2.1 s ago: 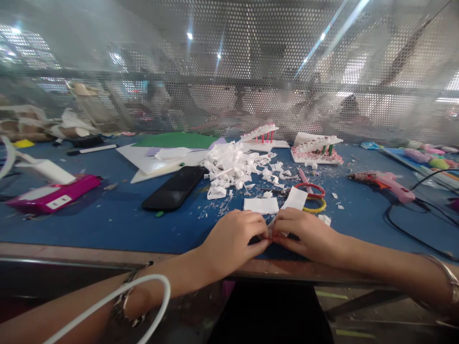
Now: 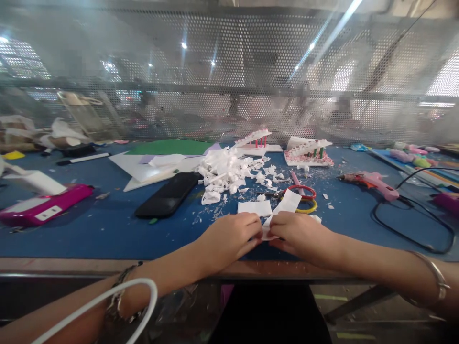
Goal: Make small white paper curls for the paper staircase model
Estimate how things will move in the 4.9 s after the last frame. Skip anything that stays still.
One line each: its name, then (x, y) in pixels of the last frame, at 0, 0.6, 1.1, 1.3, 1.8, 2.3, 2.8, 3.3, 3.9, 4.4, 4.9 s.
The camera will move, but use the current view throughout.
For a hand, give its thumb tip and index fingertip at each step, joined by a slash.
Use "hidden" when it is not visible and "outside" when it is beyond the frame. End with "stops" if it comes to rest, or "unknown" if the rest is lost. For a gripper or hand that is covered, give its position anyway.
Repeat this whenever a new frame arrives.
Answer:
long white paper strip: (285, 207) (276, 213) (268, 175) (263, 172) (257, 206) (257, 208) (256, 205) (255, 203) (256, 203) (254, 202) (255, 198)
left hand: (260, 237)/(258, 241) (269, 205)/(267, 200) (275, 141)/(273, 142) (273, 161)/(270, 160) (264, 245)/(264, 243) (264, 241)/(260, 246) (260, 234)/(256, 238) (260, 235)/(258, 235) (261, 235)/(259, 237) (263, 236)/(261, 238) (271, 236)/(262, 234)
right hand: (273, 242)/(273, 241) (267, 203)/(270, 211) (269, 145)/(275, 148) (278, 156)/(277, 162) (271, 240)/(269, 241) (269, 238)/(270, 241) (270, 234)/(273, 238) (270, 233)/(270, 233) (269, 237)/(269, 239) (269, 233)/(268, 233) (269, 232)/(269, 236)

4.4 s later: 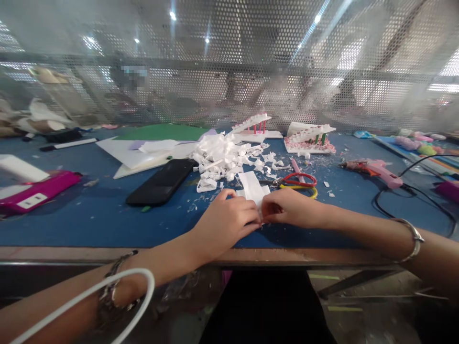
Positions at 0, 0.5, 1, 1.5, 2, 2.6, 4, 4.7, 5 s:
long white paper strip: (252, 189) (253, 185) (266, 196) (302, 175) (300, 181) (302, 185) (297, 193) (293, 195) (297, 192)
left hand: (261, 223)/(259, 226) (269, 224)/(260, 222) (271, 192)/(267, 193) (300, 165)/(293, 164) (293, 166)/(289, 169) (294, 173)/(293, 171) (295, 167)/(296, 167) (293, 167)/(293, 168) (294, 166)/(291, 170)
right hand: (267, 221)/(266, 221) (268, 220)/(267, 223) (275, 190)/(273, 190) (300, 163)/(295, 161) (297, 170)/(292, 167) (293, 170)/(295, 169) (294, 170)/(302, 171) (294, 175)/(298, 161) (298, 172)/(295, 172)

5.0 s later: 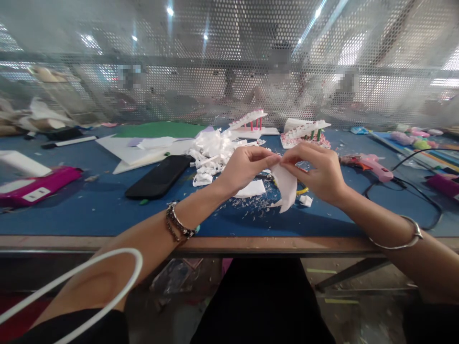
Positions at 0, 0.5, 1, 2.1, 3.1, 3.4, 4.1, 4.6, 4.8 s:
long white paper strip: (285, 183) (287, 183) (290, 181) (293, 175) (294, 183) (296, 184) (293, 178) (300, 185) (296, 181)
left hand: (281, 158)/(281, 163) (283, 160)/(280, 162) (282, 160)/(278, 164) (281, 162)/(284, 161) (284, 168)/(285, 164) (283, 161)/(282, 162) (284, 164)/(288, 159) (284, 168)/(284, 170) (281, 164)/(281, 167)
right hand: (285, 164)/(283, 164) (281, 165)/(280, 159) (283, 167)/(279, 162) (287, 160)/(289, 163) (284, 165)/(292, 166) (284, 167)/(288, 155) (288, 165)/(282, 164) stops

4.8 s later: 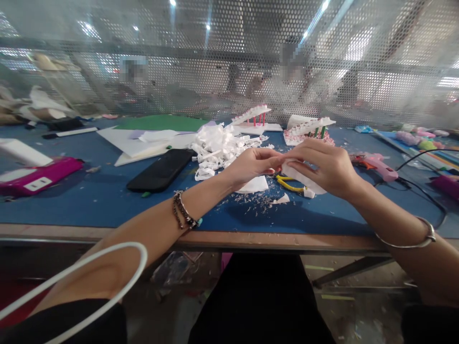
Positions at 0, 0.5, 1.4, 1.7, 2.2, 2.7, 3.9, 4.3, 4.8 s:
long white paper strip: (301, 178) (299, 173) (302, 174) (302, 176) (298, 176) (300, 179) (296, 174) (290, 169) (293, 170)
left hand: (286, 160)/(285, 164) (289, 164)/(288, 166) (289, 159)/(289, 148) (290, 159)/(287, 157) (286, 159)/(294, 157) (292, 161)/(292, 163) (290, 165)/(290, 166) (288, 161)/(284, 163) (288, 163)/(283, 166)
right hand: (293, 165)/(283, 161) (291, 162)/(289, 164) (295, 154)/(293, 156) (291, 156)/(293, 157) (290, 158)/(297, 158) (288, 162)/(299, 161) (295, 167)/(285, 166) (296, 164)/(285, 162) (292, 164)/(283, 163)

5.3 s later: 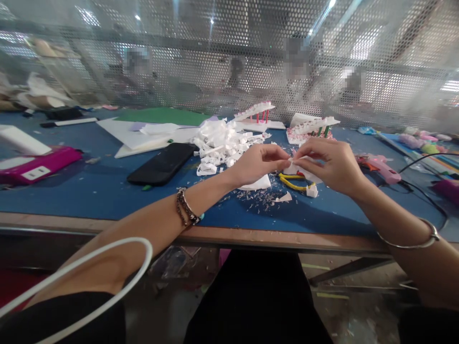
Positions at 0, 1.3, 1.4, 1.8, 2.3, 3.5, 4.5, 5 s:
left hand: (294, 165)/(291, 163) (297, 157)/(294, 156) (295, 156)/(294, 155) (297, 162)/(298, 160) (295, 160)/(291, 161) (298, 164)/(305, 154) (294, 157)/(302, 154) (298, 161)/(300, 155)
right hand: (296, 160)/(296, 162) (297, 157)/(299, 159) (297, 156)/(300, 158) (294, 161)/(307, 163) (294, 163)/(300, 158) (299, 155)/(302, 157) stops

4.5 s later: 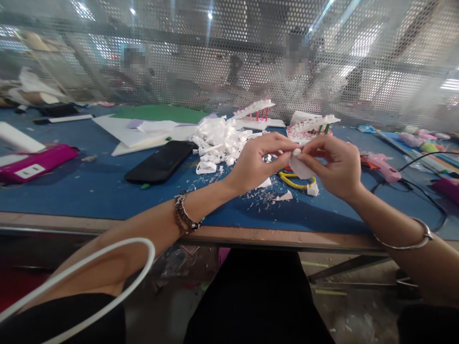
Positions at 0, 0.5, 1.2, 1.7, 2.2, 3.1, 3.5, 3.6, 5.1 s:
long white paper strip: (301, 166) (305, 171) (299, 164) (300, 165) (303, 161) (302, 167) (301, 163) (301, 161) (301, 155)
left hand: (296, 155)/(304, 152) (300, 160)/(301, 153) (297, 158)/(297, 154) (298, 164)/(303, 156) (299, 158)/(302, 141) (303, 159)/(303, 156) (297, 152)/(296, 149) (297, 152)/(296, 150) (300, 163)/(305, 153)
right hand: (299, 155)/(302, 157) (298, 159)/(305, 157) (305, 161)/(293, 160) (298, 160)/(303, 160) (303, 153)/(305, 156) (300, 159)/(308, 157) (303, 154)/(308, 154) (303, 155)/(304, 149) (300, 156)/(305, 159)

